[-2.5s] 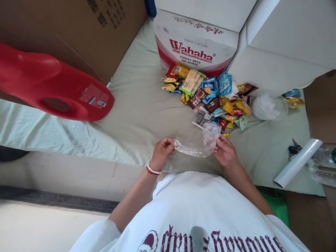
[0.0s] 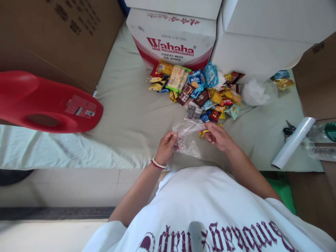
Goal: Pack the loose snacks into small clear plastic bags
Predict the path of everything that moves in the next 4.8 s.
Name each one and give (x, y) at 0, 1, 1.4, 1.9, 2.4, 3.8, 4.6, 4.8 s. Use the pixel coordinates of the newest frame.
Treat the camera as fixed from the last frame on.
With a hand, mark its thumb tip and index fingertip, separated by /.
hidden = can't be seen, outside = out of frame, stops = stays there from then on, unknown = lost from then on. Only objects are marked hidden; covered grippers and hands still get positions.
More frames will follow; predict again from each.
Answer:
clear plastic bag: (188, 137) (198, 145) (197, 146) (193, 128) (172, 135) (173, 142) stops
grey and white snack packet: (194, 112) (194, 112) (194, 112) (194, 112) (194, 112) (201, 109) (167, 142) (167, 142)
left hand: (178, 134)/(177, 139) (204, 129)/(204, 128) (203, 121)/(203, 125) (171, 116)/(171, 123) unknown
right hand: (207, 126)/(202, 129) (203, 132)/(202, 132) (201, 135)/(203, 135) (221, 119)/(220, 124) (179, 107)/(180, 108) (203, 116)/(198, 101) (191, 105)/(182, 102) (195, 111)/(188, 101)

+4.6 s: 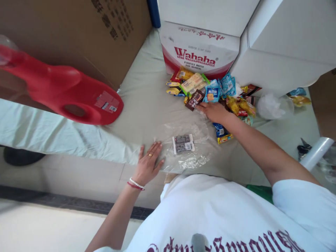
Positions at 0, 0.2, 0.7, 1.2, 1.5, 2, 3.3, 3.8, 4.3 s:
clear plastic bag: (186, 146) (186, 146) (183, 153) (177, 146) (179, 142) (178, 142) (174, 144) (176, 143) (179, 145)
small pink snack packet: (206, 113) (206, 113) (182, 142) (184, 137) (184, 137) (181, 138) (179, 142) (175, 140) hidden
left hand: (162, 160)/(163, 145) (162, 170)/(164, 152) (170, 171)/(171, 159) (160, 150)/(162, 154) (156, 147)/(152, 140) (164, 143)/(162, 140) (159, 153)/(158, 156) (166, 150)/(165, 147) (159, 147)/(160, 149)
right hand: (206, 112)/(197, 108) (210, 118)/(204, 108) (188, 150)/(177, 138) (203, 143)/(202, 145) (194, 123)/(194, 123) (184, 138)/(182, 136) (190, 155)/(188, 156) (183, 144)/(179, 143) unknown

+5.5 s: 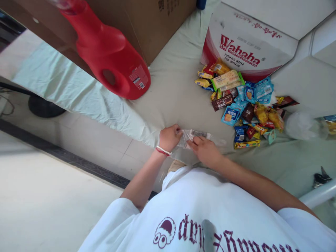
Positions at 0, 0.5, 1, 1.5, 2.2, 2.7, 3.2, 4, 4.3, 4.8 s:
clear plastic bag: (194, 139) (198, 139) (199, 136) (204, 136) (202, 138) (192, 138) (197, 138) (210, 142) (234, 141) (334, 140)
grey and white snack packet: (198, 136) (199, 135) (200, 133) (204, 136) (202, 137) (192, 138) (196, 138) (219, 140) (232, 141) (332, 141)
left hand: (179, 132)/(180, 130) (195, 142)/(197, 135) (196, 139)/(197, 134) (201, 142)/(200, 134) (198, 147)/(202, 139) (189, 143)/(191, 138) (193, 136)/(188, 137) (212, 146)/(213, 142) (195, 141)/(191, 133) (185, 152)/(190, 148)
right hand: (195, 146)/(189, 143) (199, 153)/(192, 149) (202, 149)/(195, 145) (214, 141)/(210, 137) (217, 140)/(216, 137) (196, 132)/(190, 130) (197, 152)/(194, 135) (213, 143)/(207, 140) (245, 146)/(244, 140) outside

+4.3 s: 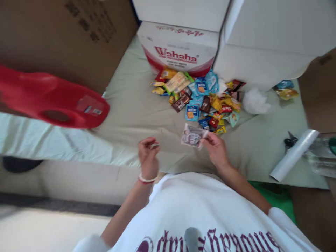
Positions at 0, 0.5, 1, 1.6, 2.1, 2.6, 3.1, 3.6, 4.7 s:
clear plastic bag: (194, 137) (288, 105) (286, 91) stops
grey and white snack packet: (193, 137) (288, 106) (286, 92) stops
clear plastic bag: hidden hidden hidden hidden (239, 81) (252, 101) (199, 153) (197, 150) (197, 141)
folded whitish plastic bags: hidden (218, 88) (218, 88) (228, 84) (238, 80) (227, 99) stops
left hand: (158, 149)/(152, 142) (160, 160)/(163, 155) (159, 160)/(162, 156) (160, 159)/(162, 157) (160, 159)/(163, 158) (160, 155)/(161, 153) (200, 144)/(198, 145) (193, 157)/(195, 152) (194, 146)/(193, 148)
right hand: (203, 138)/(203, 133) (293, 96)/(294, 96) (299, 82)/(294, 83) (215, 93)/(221, 84) (232, 89)/(236, 82) (259, 104)/(258, 102) (202, 145)/(202, 145) (200, 151)/(199, 148) (199, 143)/(201, 147)

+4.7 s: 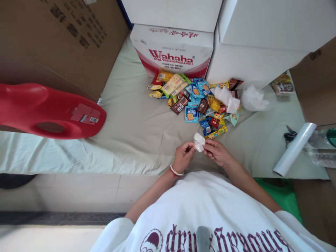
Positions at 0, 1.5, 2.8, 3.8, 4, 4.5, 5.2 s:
clear plastic bag: (199, 142) (189, 139) (180, 140) (181, 147) (187, 142) (184, 152) (191, 151)
left hand: (197, 148)/(196, 149) (173, 141)/(173, 145) (204, 148)/(201, 150) (178, 161)/(176, 164) (167, 161)/(164, 161) (204, 134)/(196, 131) (192, 132)/(193, 134)
right hand: (202, 144)/(204, 148) (202, 138)/(203, 137) (210, 158)/(207, 157) (193, 138)/(194, 138) (198, 136)/(199, 137) (198, 146)/(199, 148) (195, 136)/(196, 136)

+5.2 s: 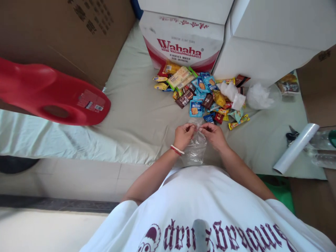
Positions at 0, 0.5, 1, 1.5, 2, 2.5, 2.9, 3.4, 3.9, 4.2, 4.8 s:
clear plastic bag: (194, 143) (193, 145) (194, 145) (191, 134) (178, 130) (191, 128) (191, 134) (190, 132) (182, 128) stops
green and cream snack packet: (182, 78) (182, 78) (182, 78) (182, 78) (182, 78) (182, 78) (182, 78) (182, 78) (182, 78) (176, 80) (178, 116)
left hand: (197, 125)/(197, 127) (196, 124)/(195, 128) (192, 125)/(189, 129) (178, 128)/(173, 132) (140, 125)/(139, 129) (173, 123)/(172, 127) (169, 109)/(166, 107) (169, 119)/(167, 122) (164, 140)/(168, 125) (164, 138)/(165, 130) (173, 145)/(171, 127)
right hand: (199, 129)/(200, 129) (197, 133)/(199, 134) (203, 131)/(205, 132) (204, 121)/(206, 122) (203, 112)/(209, 111) (209, 127)/(214, 127) (222, 140)/(225, 139) (190, 153)/(180, 145) (184, 123)/(177, 115) (180, 86)/(178, 75) (186, 128)/(182, 114)

